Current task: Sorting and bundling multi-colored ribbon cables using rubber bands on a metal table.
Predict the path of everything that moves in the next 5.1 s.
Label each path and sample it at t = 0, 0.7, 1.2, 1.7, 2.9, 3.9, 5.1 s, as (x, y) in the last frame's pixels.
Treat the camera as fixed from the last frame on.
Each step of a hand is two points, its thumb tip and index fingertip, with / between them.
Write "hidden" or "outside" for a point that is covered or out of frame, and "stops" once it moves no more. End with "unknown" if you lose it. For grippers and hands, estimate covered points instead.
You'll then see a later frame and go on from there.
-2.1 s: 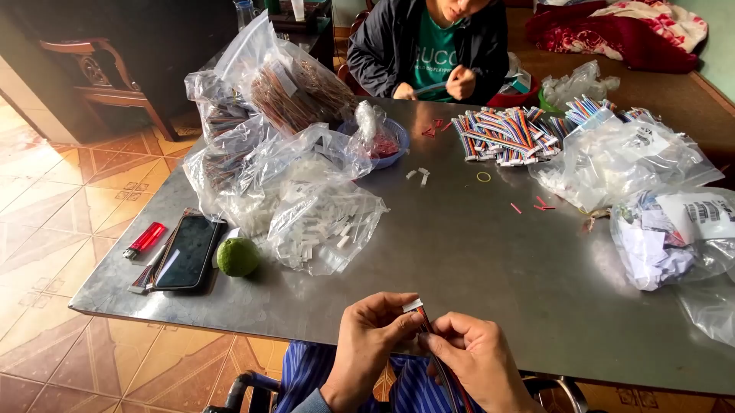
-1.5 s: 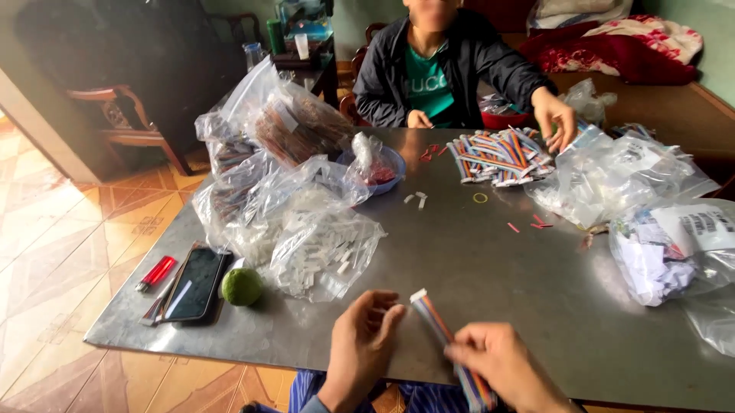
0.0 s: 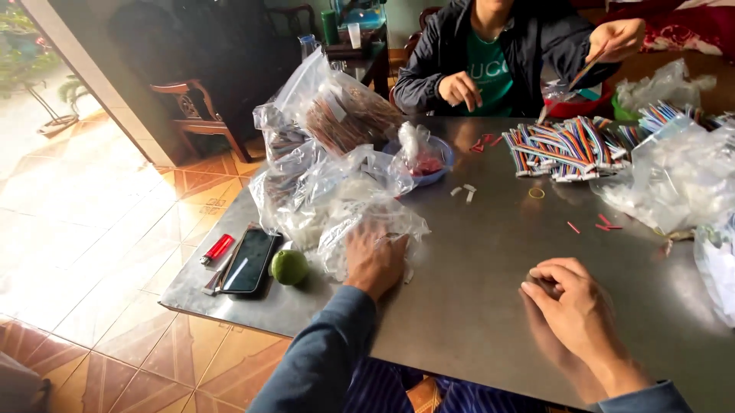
left hand: (404, 228)/(400, 219) (414, 237)/(409, 233) (432, 301)/(413, 252) (419, 316)/(414, 290) (433, 306)/(419, 260) (423, 303)/(413, 269) (274, 164)/(246, 128)
right hand: (528, 289)/(532, 281) (524, 285)/(527, 279) (535, 280)/(540, 280) (537, 301)/(538, 298) (512, 297)/(518, 278) (451, 303)/(460, 264) (437, 313)/(452, 278)

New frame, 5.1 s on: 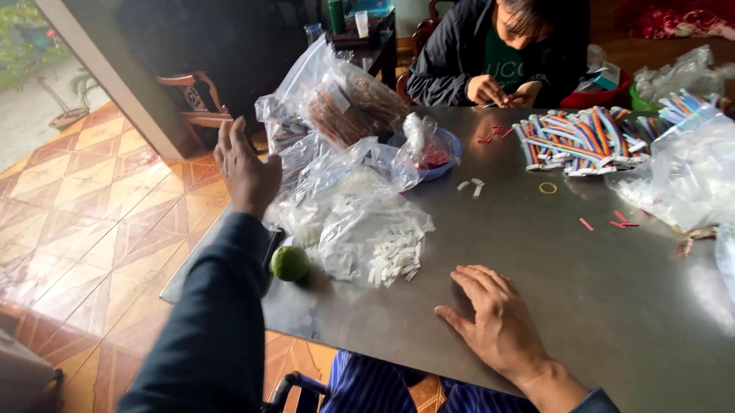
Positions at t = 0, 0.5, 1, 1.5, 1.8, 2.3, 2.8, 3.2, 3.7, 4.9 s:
clear plastic wire bag: (301, 172) (306, 167) (239, 115) (294, 252) (393, 349) (421, 376) (417, 369) (218, 187) (288, 155) (287, 161)
large bundle of multi-colored wires: hidden hidden (244, 121) (298, 251) (404, 358) (445, 373) (490, 373) (536, 349) (513, 347) (460, 364)
white paper wrapper: hidden hidden hidden (348, 218) (440, 357) (504, 371) (548, 377) (594, 355) (566, 350) (462, 301)
yellow rubber band: hidden hidden hidden hidden (439, 357) (495, 371) (561, 389) (605, 359) (576, 355) (465, 295)
left hand: (273, 157)/(243, 120) (297, 189)/(292, 187) (256, 141)/(226, 134) (294, 295)/(282, 265) (381, 384)/(374, 330) (347, 376)/(355, 318) (353, 370)/(358, 365) (174, 211)/(184, 213) (326, 151)/(327, 159) (487, 355)/(445, 281)
right hand: (438, 312)/(455, 276) (426, 325)/(449, 265) (429, 314)/(451, 271) (446, 306)/(462, 267) (486, 309)/(447, 308) (508, 368)/(480, 334) (553, 350)/(519, 328) (597, 322)/(563, 326) (574, 320)/(543, 322) (481, 303)/(475, 283)

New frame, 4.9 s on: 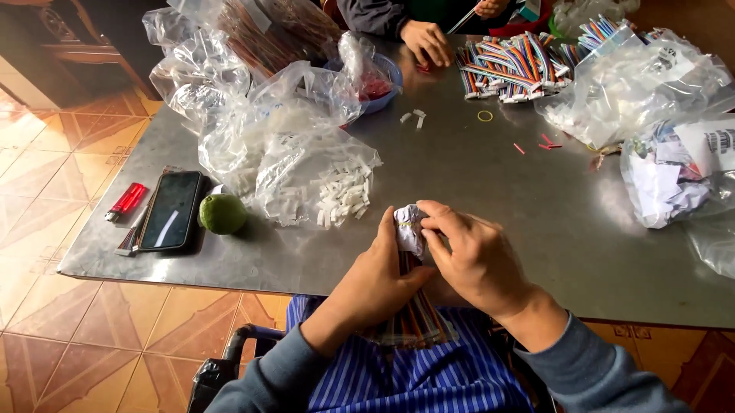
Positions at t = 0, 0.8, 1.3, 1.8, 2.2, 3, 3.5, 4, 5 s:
large bundle of multi-colored wires: (410, 287) (408, 284) (411, 279) (411, 278) (405, 284) (408, 284) (402, 289) (399, 290) (398, 313)
white paper wrapper: (409, 228) (409, 232) (405, 226) (406, 228) (403, 227) (404, 232) (407, 229) (412, 231) (436, 268)
yellow rubber band: (411, 221) (411, 224) (404, 220) (411, 223) (406, 221) (403, 224) (410, 228) (417, 231) (436, 244)
left hand: (434, 274)/(391, 212) (427, 272)/(394, 209) (424, 260)/(384, 206) (425, 263)/(403, 219) (431, 258)/(392, 205) (423, 262)/(396, 208) (418, 246)/(414, 227) (427, 243)/(418, 231) (444, 316)/(448, 261)
right hand: (427, 227)/(421, 208) (428, 223)/(418, 198) (424, 226)/(411, 198) (429, 220)/(412, 210) (430, 217)/(422, 191) (429, 222)/(401, 197) (427, 233)/(410, 198) (422, 249)/(422, 239) (426, 233)/(479, 242)

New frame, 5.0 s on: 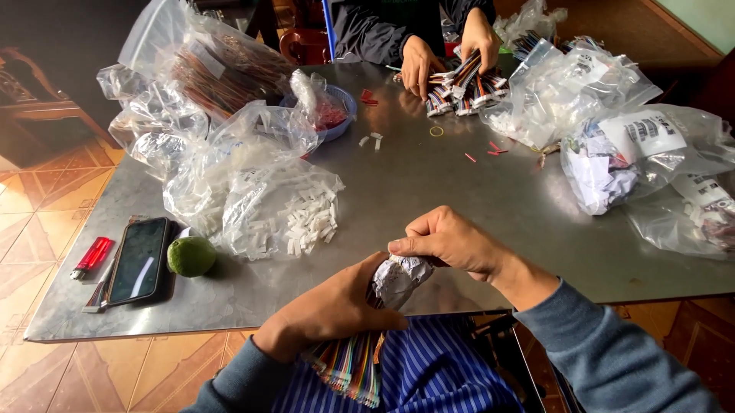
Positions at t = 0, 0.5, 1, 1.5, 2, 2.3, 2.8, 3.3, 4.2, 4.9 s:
large bundle of multi-colored wires: (367, 327) (348, 298) (339, 315) (387, 312) (382, 195) (379, 194) (402, 208) (385, 205) stops
white paper wrapper: (399, 279) (357, 246) (363, 258) (410, 261) (483, 209) (472, 217) (477, 220) (478, 265) (436, 347) (373, 296)
yellow rubber band: (397, 257) (428, 235) (455, 215) hidden hidden hidden hidden (486, 225) (454, 290) (439, 215)
left hand: (409, 324)/(411, 271) (376, 294)/(380, 254) (368, 321)/(373, 287) (421, 312)/(421, 254) (410, 185)/(388, 165) (382, 184)/(345, 148) (416, 193)/(371, 146) (474, 251)/(475, 224) (452, 299)/(449, 306) (370, 277)/(383, 268)
right hand: (388, 247)/(436, 249) (406, 222)/(419, 249) (454, 192)/(470, 218) (421, 238)/(432, 251) (506, 204)/(507, 213) (495, 206)/(497, 217) (499, 206)/(500, 218) (488, 234)/(477, 235) (466, 289)/(461, 302) (430, 170)/(425, 169)

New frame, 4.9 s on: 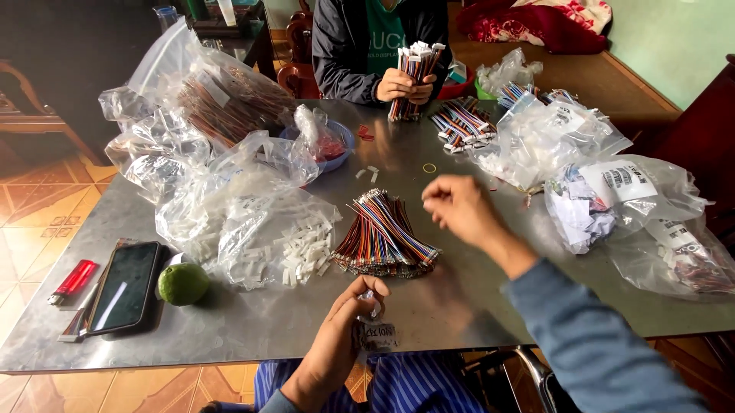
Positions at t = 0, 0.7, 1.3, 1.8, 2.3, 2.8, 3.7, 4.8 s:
white paper wrapper: (373, 325) (428, 316) (716, 166) (682, 158) (542, 248) (533, 262) (502, 255) hidden
yellow rubber band: (433, 247) (420, 187) stops
clear bag of crumpled paper: (606, 201) (606, 201) (606, 201) (592, 206) (505, 258) (491, 268) (501, 290) (506, 343)
left hand: (372, 306)/(384, 296) (414, 334)/(415, 286) (373, 326)/(386, 312) (382, 326)/(393, 314) (525, 319)/(482, 216) (529, 316)/(468, 237) (467, 266)/(458, 269) (490, 331)/(475, 333)
right hand: (429, 203)/(423, 202) (424, 320)/(418, 299) (726, 158)/(715, 172) (657, 158)/(665, 163) (543, 240)/(505, 230) (501, 281)/(493, 261) (477, 269)/(479, 234) (501, 315)/(537, 299)

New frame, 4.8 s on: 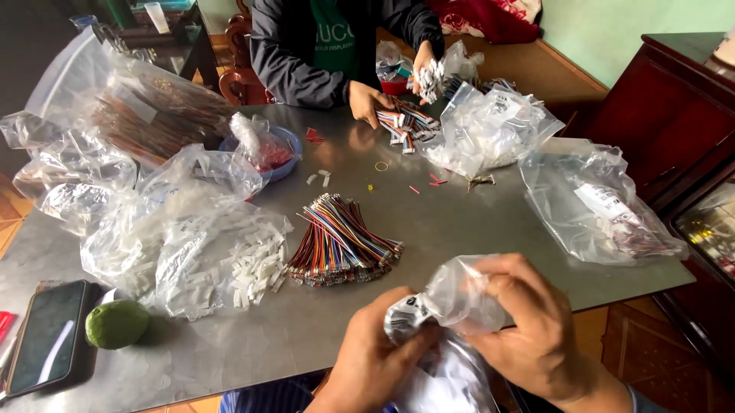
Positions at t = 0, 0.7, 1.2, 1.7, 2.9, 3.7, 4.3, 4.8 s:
large bundle of multi-colored wires: (339, 241) (339, 241) (339, 241) (339, 241) (331, 225) (318, 226) stops
clear bag of crumpled paper: (442, 344) (537, 153) (532, 166) (527, 178) stops
small bunch of multi-colored wires: hidden hidden hidden hidden hidden (332, 208) (348, 248) (349, 253)
left hand: (437, 328)/(422, 333) (343, 359)/(350, 328) (332, 345)/(335, 327) (282, 276)/(275, 243) (331, 295)/(299, 238) (321, 310)/(280, 260) (330, 307)/(330, 301) (342, 319)/(322, 310)
right hand: (444, 311)/(476, 291) (556, 145)/(573, 120) unknown

